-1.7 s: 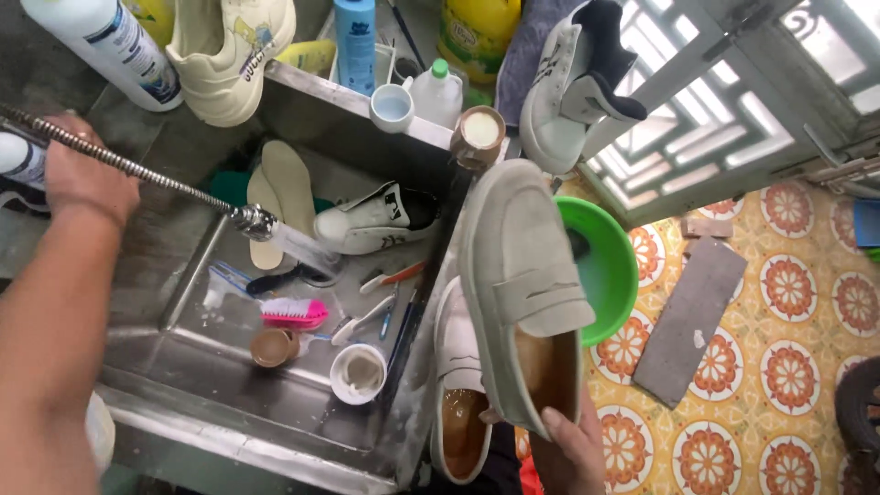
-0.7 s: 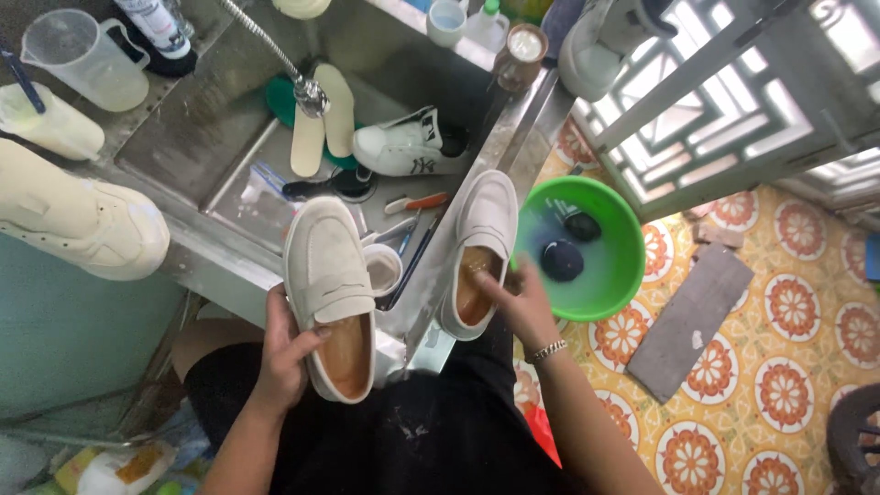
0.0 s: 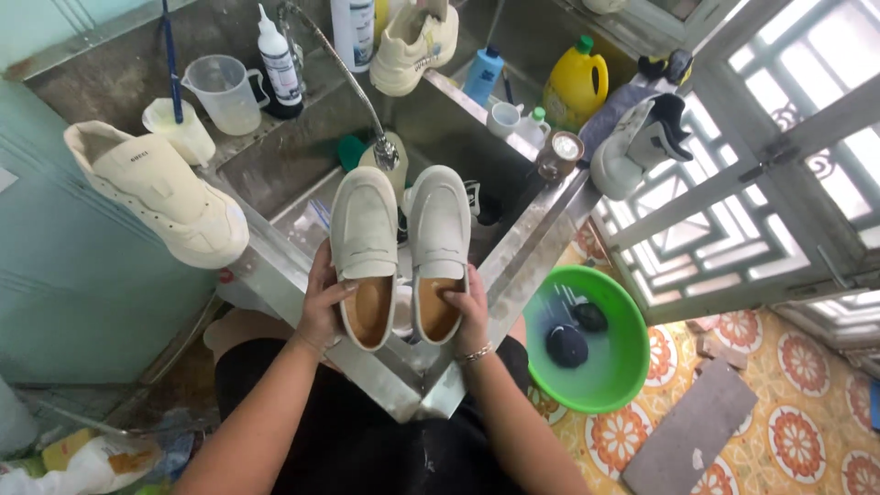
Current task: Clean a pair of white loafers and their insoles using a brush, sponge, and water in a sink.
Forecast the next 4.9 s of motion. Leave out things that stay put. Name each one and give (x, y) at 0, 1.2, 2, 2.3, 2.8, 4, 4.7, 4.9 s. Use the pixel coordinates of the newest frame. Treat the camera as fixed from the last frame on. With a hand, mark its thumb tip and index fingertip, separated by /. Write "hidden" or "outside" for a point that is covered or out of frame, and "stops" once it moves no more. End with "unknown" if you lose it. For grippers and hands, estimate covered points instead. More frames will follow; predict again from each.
white loafer with dirty sole: (366, 256) (370, 260) (357, 266) (356, 267) (343, 270) (362, 286) (370, 287) (368, 280)
white loafer with clean sole: (439, 253) (435, 254) (453, 257) (454, 259) (432, 262) (451, 267) (446, 275) (461, 267)
left hand: (352, 287)/(344, 229) (339, 269)/(351, 240) (317, 292)/(339, 257) (314, 297)/(335, 260) (310, 288)/(347, 267) (340, 292)/(346, 246) (352, 284)/(353, 243) (336, 267)/(356, 239)
right hand: (453, 296)/(450, 258) (440, 310)/(441, 258) (447, 328)/(464, 251) (454, 333)/(470, 252) (460, 345)/(462, 256) (469, 308)/(481, 267) (475, 299)/(476, 267) (493, 282)/(475, 259)

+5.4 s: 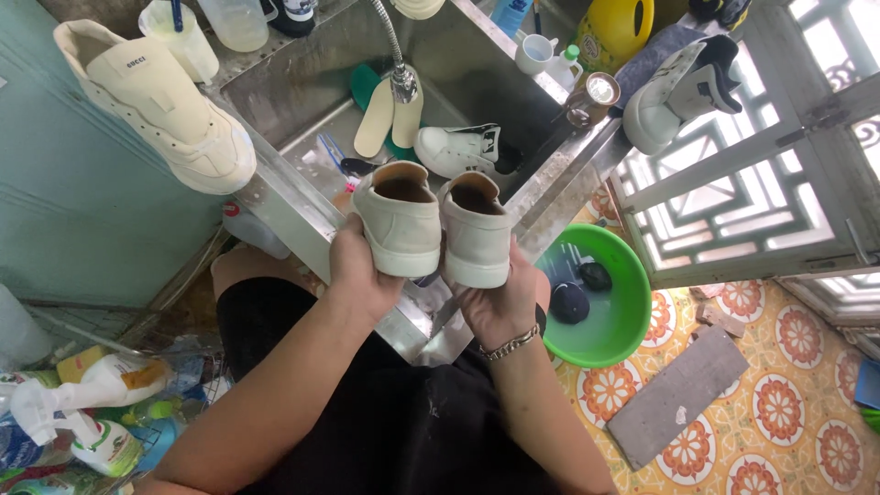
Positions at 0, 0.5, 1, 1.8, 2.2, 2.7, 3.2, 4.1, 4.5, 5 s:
white loafer with dirty sole: (399, 220) (404, 224) (370, 212) (407, 185) (406, 160) (404, 148) (429, 167) (413, 191) stops
white loafer with clean sole: (474, 230) (477, 234) (492, 237) (490, 204) (485, 180) (480, 170) (482, 194) (489, 195) (483, 194) (506, 203)
left hand: (364, 211)/(395, 198) (367, 215)/(403, 206) (355, 208)/(364, 170) (428, 254)/(339, 188) (430, 234)/(345, 173) (427, 216)/(337, 160) (438, 241)/(383, 160) (375, 184)/(386, 153) (369, 185)/(382, 156) (384, 221)/(367, 156)
right hand: (509, 229)/(466, 217) (511, 232)/(470, 213) (521, 244)/(495, 216) (440, 265)/(547, 231) (434, 239)/(540, 214) (433, 221)/(543, 205) (442, 245)/(499, 191) (455, 247)/(515, 196) (504, 228)/(512, 193) (507, 256)/(546, 204)

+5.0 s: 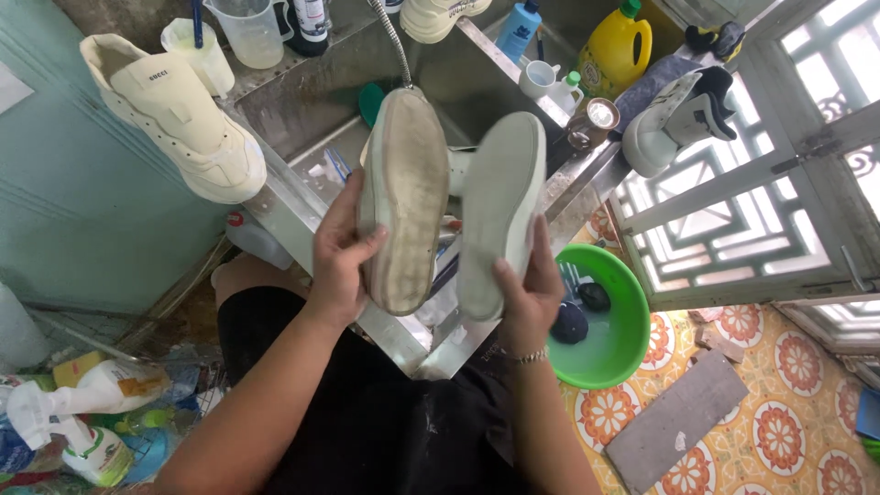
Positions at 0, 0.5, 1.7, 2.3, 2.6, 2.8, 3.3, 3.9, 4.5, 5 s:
white loafer with dirty sole: (406, 201) (377, 252) (371, 259) (364, 230) (361, 235) (368, 242) (362, 231) stops
white loafer with clean sole: (500, 214) (465, 269) (423, 297) (372, 288) (371, 293) (371, 301) (368, 289) stops
left hand: (384, 230)/(368, 169) (387, 306)/(380, 290) (390, 305)/(379, 312) (341, 258)/(349, 251) (329, 264)/(335, 260) (336, 270)/(343, 271) (335, 260)/(340, 260) (339, 259)/(339, 262) (343, 259)/(343, 263) (339, 265)/(342, 264)
right hand: (502, 266)/(539, 216) (461, 320)/(457, 277) (418, 378)/(424, 342) (483, 462)/(488, 427) outside/(523, 489) (436, 336)/(449, 295) (381, 340)/(405, 273) (386, 346)/(394, 289) (387, 335)/(400, 281) (385, 334)/(399, 278)

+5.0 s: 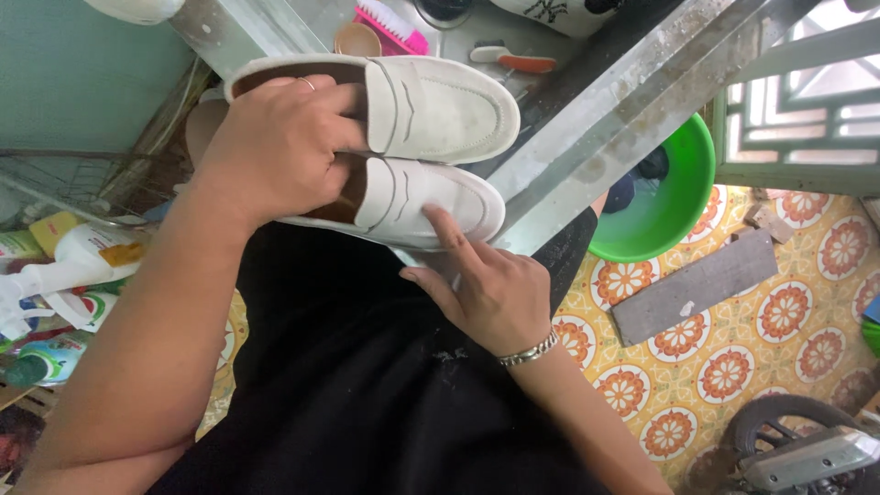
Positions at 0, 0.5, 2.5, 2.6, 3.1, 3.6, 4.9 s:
white loafer with dirty sole: (381, 107) (384, 106) (366, 113) (354, 103) (361, 111) (364, 116) (373, 130)
white loafer with clean sole: (392, 201) (395, 200) (363, 201) (354, 191) (391, 201) (398, 208) (403, 221)
white squeeze bottle with nozzle: hidden hidden hidden outside (486, 294) (467, 273) (555, 142)
left hand: (340, 161)/(344, 159) (348, 153)/(349, 155) (342, 166)/(348, 168) (334, 155)/(333, 161) (363, 166)/(351, 170) (378, 176)/(350, 172) (366, 176)/(350, 164)

